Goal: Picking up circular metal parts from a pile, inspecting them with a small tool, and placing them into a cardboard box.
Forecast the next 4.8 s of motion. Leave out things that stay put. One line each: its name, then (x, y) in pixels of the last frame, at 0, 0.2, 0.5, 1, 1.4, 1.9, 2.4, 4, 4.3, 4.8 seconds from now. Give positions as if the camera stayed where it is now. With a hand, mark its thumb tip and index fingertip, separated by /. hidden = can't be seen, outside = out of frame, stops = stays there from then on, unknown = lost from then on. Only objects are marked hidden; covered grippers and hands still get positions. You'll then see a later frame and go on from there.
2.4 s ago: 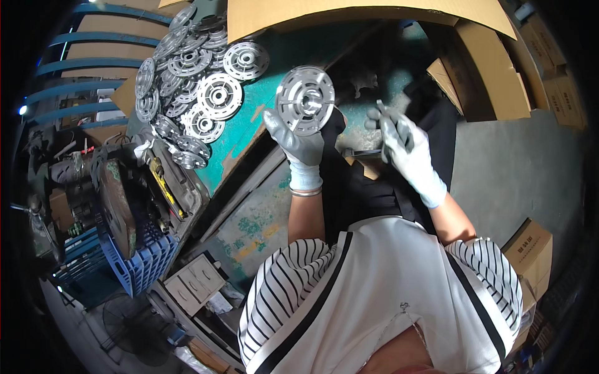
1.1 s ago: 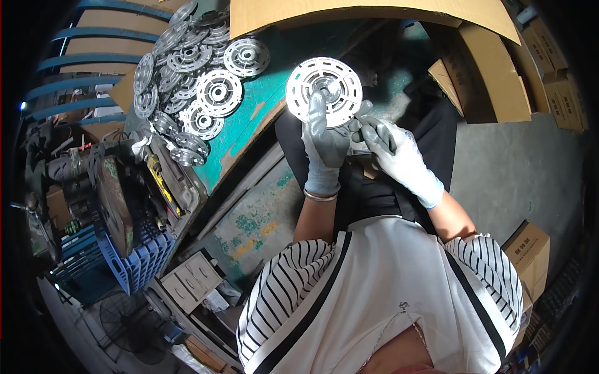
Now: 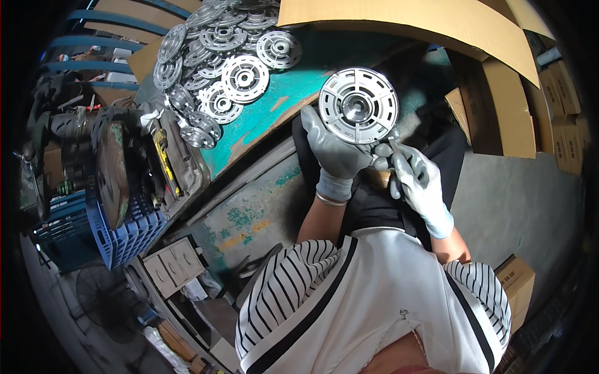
small flat metal scraper tool: (395, 147) (394, 145) (367, 144) (358, 134) (362, 135) (398, 128) (397, 130) (424, 120) (429, 118) (395, 137)
slotted silver metal disc: (358, 106) (357, 106) (359, 107) (360, 107) (365, 111) (270, 79) (199, 83) (214, 88) stops
slotted silver metal disc: hidden hidden hidden hidden hidden hidden hidden outside (366, 63) (367, 76)
left hand: (384, 127)/(362, 108) (380, 127)/(355, 105) (307, 113)/(348, 89) (317, 112)/(361, 95) (323, 117)/(363, 102) (298, 82)/(268, 58) (238, 68)/(194, 64) outside (304, 59)/(370, 37) (320, 82)/(368, 62)
right hand: (395, 156)/(386, 145) (395, 154)/(384, 144) (371, 159)/(371, 141) (357, 149)/(360, 134) (360, 149)/(362, 138) (397, 138)/(389, 136) (400, 136)/(392, 135) (426, 128)/(417, 127) (428, 133)/(417, 121) (400, 147)/(387, 140)

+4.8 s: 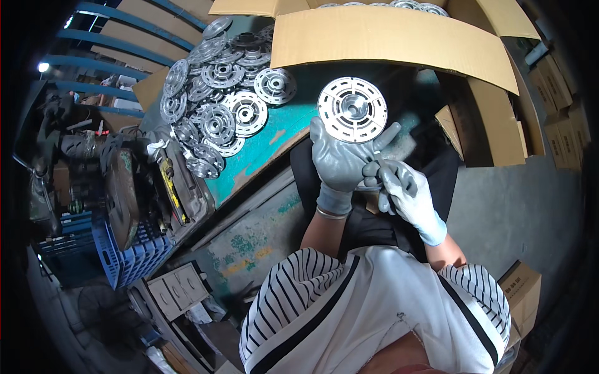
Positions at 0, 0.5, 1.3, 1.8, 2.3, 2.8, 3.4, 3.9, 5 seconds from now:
small flat metal scraper tool: (380, 164) (375, 161) (369, 174) (393, 146) (399, 145) (395, 132) (420, 120) (366, 171) (364, 168)
slotted silver metal disc: (352, 109) (359, 122) (357, 121) (347, 124) (345, 127) (354, 133) (354, 147) (345, 134) (345, 131)
left hand: (310, 118)/(352, 96) (340, 124)/(365, 109) (356, 140)/(350, 123) (288, 135)/(348, 105) (298, 135)/(345, 112) (311, 146)/(345, 120) (360, 160)/(355, 144) (371, 160)/(347, 131) (351, 152)/(349, 135)
right hand: (384, 172)/(373, 166) (377, 176)/(375, 165) (374, 184)/(374, 172) (391, 160)/(386, 147) (396, 154)/(389, 145) (386, 144)/(383, 144) (423, 131)/(408, 129) (370, 185)/(368, 178) (367, 183)/(371, 171)

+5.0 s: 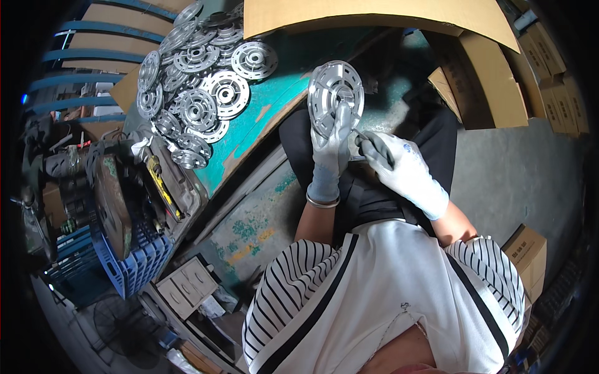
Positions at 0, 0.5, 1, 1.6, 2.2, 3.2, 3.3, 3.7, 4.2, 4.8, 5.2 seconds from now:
small flat metal scraper tool: (361, 137) (389, 131) (387, 128) hidden hidden (412, 115) (406, 113) (375, 130) (364, 132) (364, 135) (385, 122)
slotted silver metal disc: (336, 98) (220, 130) (212, 141) stops
slotted silver metal disc: hidden hidden hidden outside outside (297, 20) (299, 58) (313, 97) (321, 98) (334, 99) (336, 101)
left hand: (345, 122)/(340, 103) (247, 117)/(219, 114) (225, 126)/(201, 132) outside (393, 7)/outside (216, 49)/(285, 7) (234, 79)/(293, 36) (257, 110)/(303, 70) (266, 111)/(310, 73) (280, 109)/(327, 74) (280, 110)/(325, 80)
right hand: (366, 153)/(368, 140) (390, 143)/(388, 134) (388, 139)/(385, 130) (395, 134)/(394, 125) (399, 136)/(407, 120) (412, 123)/(403, 114) (407, 123)/(397, 113) (379, 143)/(367, 131) (372, 146)/(365, 136) (366, 148)/(367, 140) (385, 141)/(381, 127)

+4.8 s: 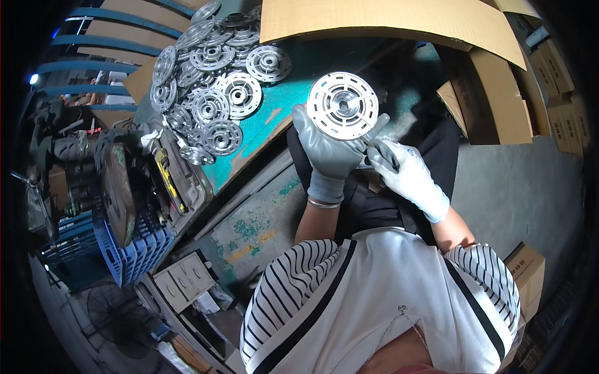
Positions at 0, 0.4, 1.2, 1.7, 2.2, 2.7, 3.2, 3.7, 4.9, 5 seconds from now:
small flat metal scraper tool: (369, 143) (390, 132) (411, 110) (410, 110) (401, 107) (399, 121) (378, 145) (376, 145) stops
slotted silver metal disc: (343, 106) (344, 108) (345, 115) (339, 120) (352, 110) (348, 116) (350, 111) stops
left hand: (289, 112)/(337, 82) (289, 113)/(334, 87) (294, 112)/(342, 89) (297, 114)/(340, 92) (309, 120)/(348, 95) (346, 114)/(356, 101) (357, 118)/(355, 101) (342, 118)/(358, 108) (359, 127)/(351, 108) (357, 125)/(352, 109)
right hand: (370, 156)/(372, 148) (389, 150)/(386, 136) (410, 122)/(400, 115) (409, 121)/(397, 118) (391, 121)/(389, 114) (404, 133)/(394, 129) (380, 158)/(381, 147) (379, 160)/(379, 147) stops

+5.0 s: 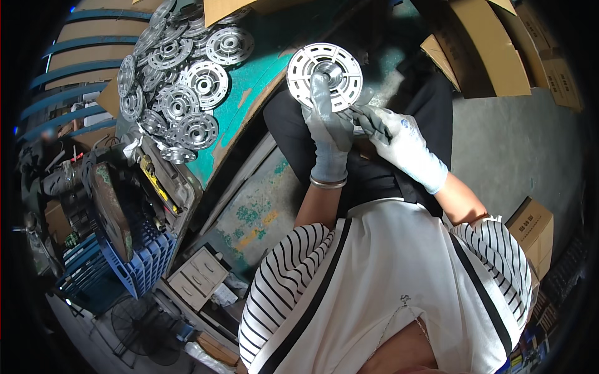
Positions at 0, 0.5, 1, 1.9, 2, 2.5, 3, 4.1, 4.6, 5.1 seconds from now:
small flat metal scraper tool: (355, 113) (359, 110) (359, 109) (376, 93) (373, 82) (386, 70) (357, 111) (352, 119) (360, 131) (370, 130)
slotted silver metal disc: (325, 78) (322, 78) (319, 76) (316, 76) (327, 77) (347, 91) (326, 79) (336, 79) (348, 84) (323, 79)
left hand: (333, 91)/(327, 74) (345, 87)/(332, 78) (337, 91)/(330, 83) (309, 90)/(320, 68) (301, 90)/(327, 68) (327, 85)/(343, 76) (313, 78)/(334, 66) (324, 89)/(340, 78) (360, 100)/(349, 83) (342, 96)/(327, 72)
right hand: (363, 130)/(361, 109) (371, 127)/(362, 106) (366, 124)/(363, 103) (373, 109)/(368, 91) (371, 99)/(367, 83) (379, 89)/(375, 76) (363, 127)/(367, 124) (358, 132)/(356, 118) (367, 148)/(364, 129) (377, 141)/(372, 125)

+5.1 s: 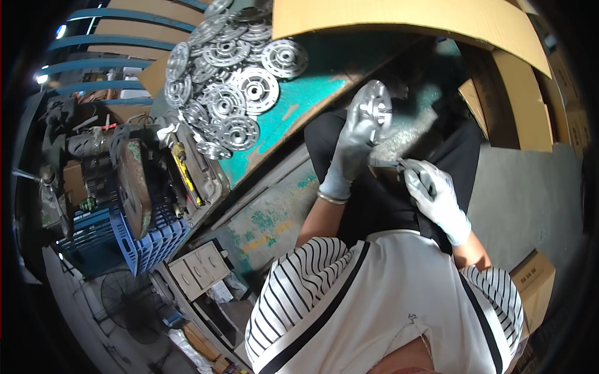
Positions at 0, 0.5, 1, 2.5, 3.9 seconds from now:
small flat metal scraper tool: (404, 167) (412, 158) hidden hidden (438, 125)
slotted silver metal disc: (372, 112) (252, 17) hidden hidden hidden
slotted silver metal disc: hidden hidden (461, 4) (382, 18) (373, 98)
left hand: (385, 131)/(377, 106) (282, 27)/(270, 11) outside (399, 60)/(396, 24) (318, 96)/(359, 74)
right hand: (409, 179)/(407, 164) (416, 164)/(415, 157) (414, 163)/(414, 144) (450, 151)/(445, 135) (437, 137)/(423, 124)

